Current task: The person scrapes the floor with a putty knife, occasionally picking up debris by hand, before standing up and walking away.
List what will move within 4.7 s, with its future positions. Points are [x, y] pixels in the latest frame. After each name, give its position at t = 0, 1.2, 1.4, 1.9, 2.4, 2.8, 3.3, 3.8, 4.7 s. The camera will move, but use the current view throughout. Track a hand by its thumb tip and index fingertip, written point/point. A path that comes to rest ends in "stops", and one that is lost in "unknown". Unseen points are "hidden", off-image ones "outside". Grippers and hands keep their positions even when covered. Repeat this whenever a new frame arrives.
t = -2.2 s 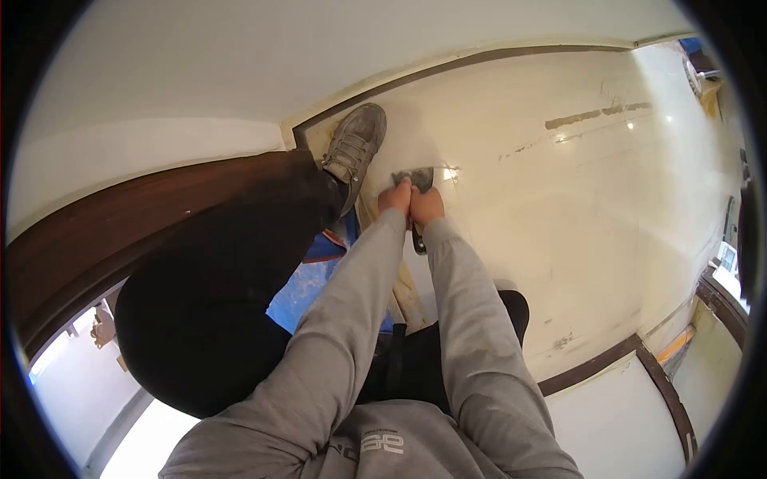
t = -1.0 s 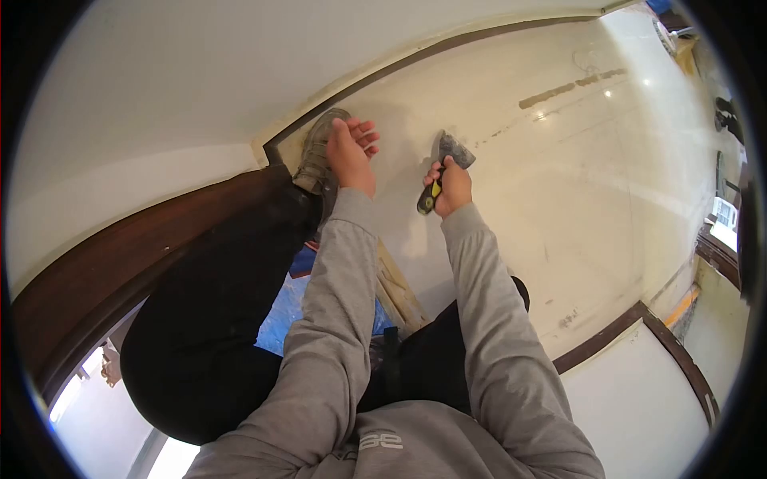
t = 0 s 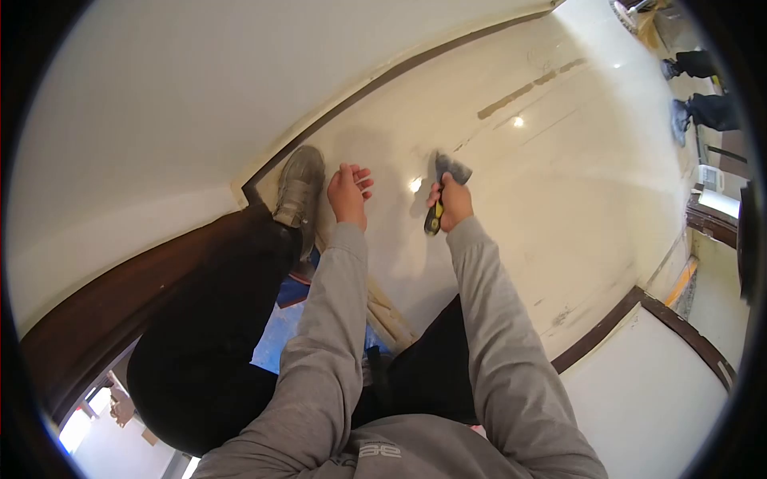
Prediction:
putty knife with black and yellow handle: [442, 193] [451, 256] [444, 251] [430, 244] [437, 246] [436, 248] [433, 251] [438, 238] [430, 242]
left hand: [344, 165]/[358, 168] [455, 226]/[459, 244] [443, 220]/[451, 241] [429, 218]/[439, 232] [433, 219]/[443, 231] [431, 221]/[441, 232] [431, 232]/[440, 241] [433, 223]/[444, 230] [425, 228]/[441, 236]
right hand: [443, 173]/[439, 182] [451, 262]/[445, 259] [443, 261]/[441, 254] [431, 254]/[429, 255] [439, 261]/[447, 249] [440, 262]/[449, 251] [440, 267]/[448, 259] [445, 259]/[451, 238] [435, 260]/[436, 242]

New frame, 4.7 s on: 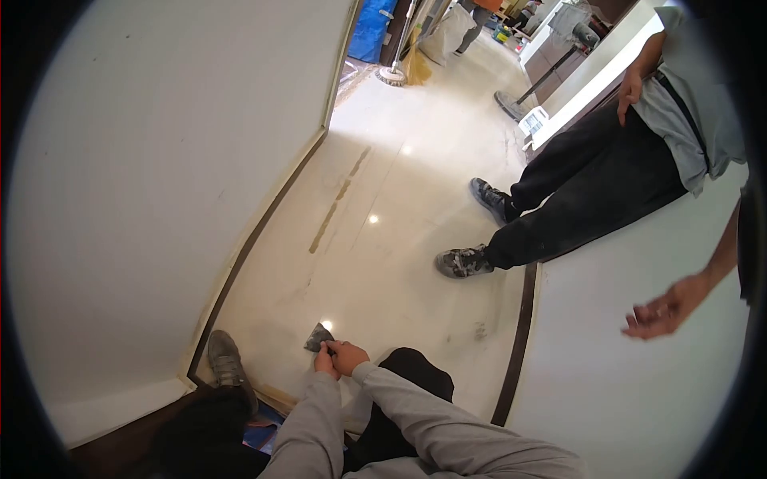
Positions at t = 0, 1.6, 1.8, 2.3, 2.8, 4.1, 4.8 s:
right hand: [334, 355]/[328, 344] [459, 446]/[459, 445] [473, 440]/[470, 441] [445, 469]/[440, 465] [443, 460]/[438, 457] [440, 457]/[434, 456] [439, 471]/[434, 472]

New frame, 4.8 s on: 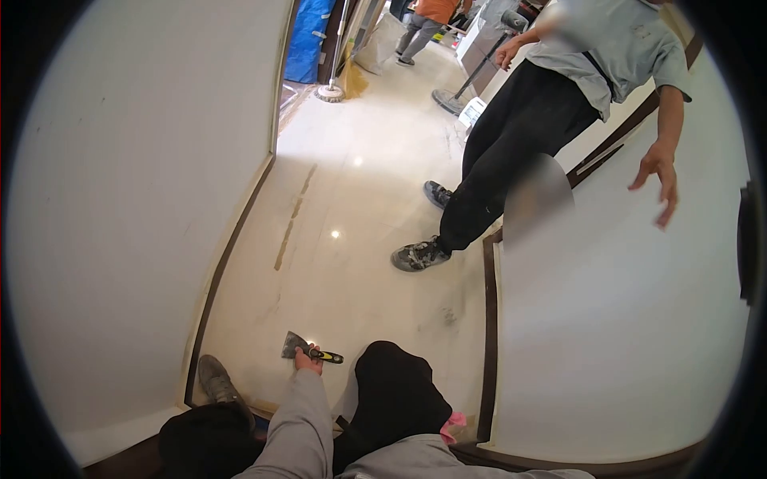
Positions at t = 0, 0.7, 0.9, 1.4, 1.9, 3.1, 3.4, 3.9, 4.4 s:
putty knife with black and yellow handle: [312, 352] [311, 351] [308, 354] [309, 353] [312, 349] [312, 353] [312, 353] [323, 343] [332, 339]
left hand: [295, 347]/[307, 344] [295, 347]/[308, 343] [292, 345]/[304, 342] [294, 347]/[306, 345] [297, 342]/[308, 340] [298, 344]/[311, 348] [298, 344]/[311, 346] [314, 331]/[334, 333] [320, 331]/[331, 332]
right hand: [439, 454]/[435, 457] [422, 371]/[437, 384] [378, 390]/[403, 395] [377, 389]/[402, 397] [377, 398]/[403, 408] [378, 394]/[403, 406] [350, 364]/[358, 362] [327, 351]/[329, 346] [343, 347]/[344, 341]

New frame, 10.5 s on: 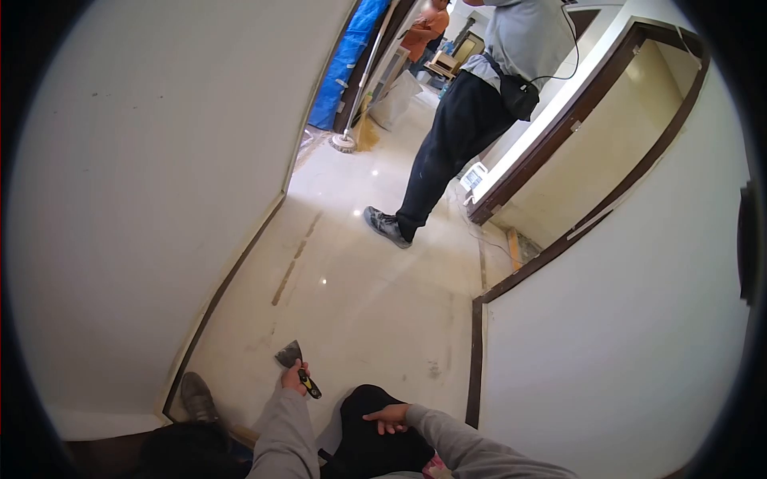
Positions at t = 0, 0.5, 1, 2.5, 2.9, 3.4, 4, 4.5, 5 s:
putty knife with black and yellow handle: [300, 370] [302, 369] [303, 370] [266, 365] [270, 358] [283, 369] [286, 367] [285, 357] [290, 376]
left hand: [297, 359]/[298, 361] [298, 355]/[304, 358] [296, 360]/[305, 363] [259, 351]/[261, 366] [264, 348]/[264, 363] [271, 351]/[274, 364] [275, 349]/[279, 357] [277, 349]/[281, 356] [274, 363]/[281, 374]
right hand: [364, 417]/[383, 432] [352, 413]/[370, 425] [300, 367]/[303, 371] [262, 349]/[262, 364] [267, 344]/[264, 355] [274, 349]/[273, 361] [279, 350]/[278, 363] [276, 346]/[278, 359] [275, 357]/[280, 371]

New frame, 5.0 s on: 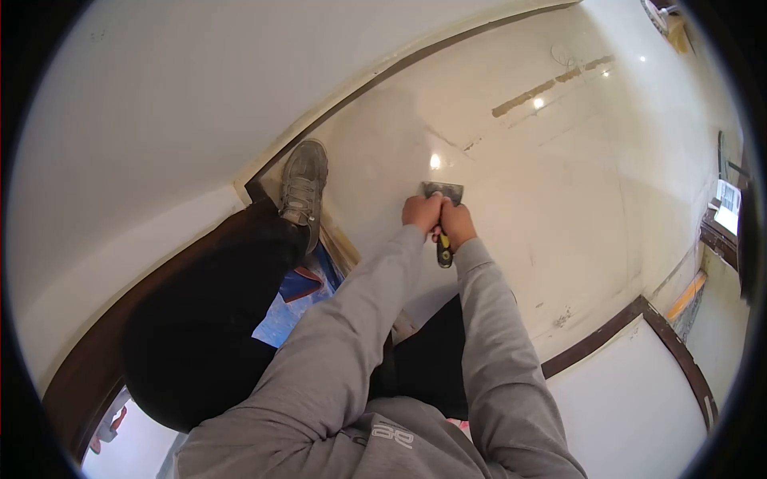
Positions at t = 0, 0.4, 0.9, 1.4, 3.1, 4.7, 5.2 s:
putty knife with black and yellow handle: [443, 223] [400, 190] [434, 149] [383, 160] hidden hidden hidden
left hand: [436, 189]/[434, 206] [396, 160]/[397, 178] [390, 121]/[391, 129] [339, 131]/[344, 146] unknown
right hand: [445, 191]/[436, 213] [401, 159]/[396, 183] [450, 132]/[436, 136] [392, 139]/[385, 145] [435, 267]/[431, 275] unknown

